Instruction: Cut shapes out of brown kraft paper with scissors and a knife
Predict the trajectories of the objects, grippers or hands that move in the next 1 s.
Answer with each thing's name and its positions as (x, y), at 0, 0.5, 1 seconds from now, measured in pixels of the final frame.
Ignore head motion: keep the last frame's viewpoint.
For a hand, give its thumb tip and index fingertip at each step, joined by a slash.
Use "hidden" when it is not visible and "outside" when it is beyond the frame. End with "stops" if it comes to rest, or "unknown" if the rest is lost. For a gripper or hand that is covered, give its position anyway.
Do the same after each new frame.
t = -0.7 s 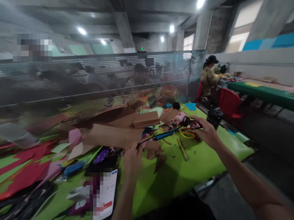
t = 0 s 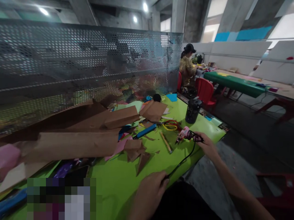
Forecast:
pink patterned hot glue gun with black cord: (187, 134) (186, 139) (177, 146)
left hand: (165, 181)/(169, 179) (161, 180)/(166, 170) (152, 181)/(146, 164)
right hand: (197, 142)/(193, 134) (197, 146)/(193, 134) (158, 175)/(148, 171)

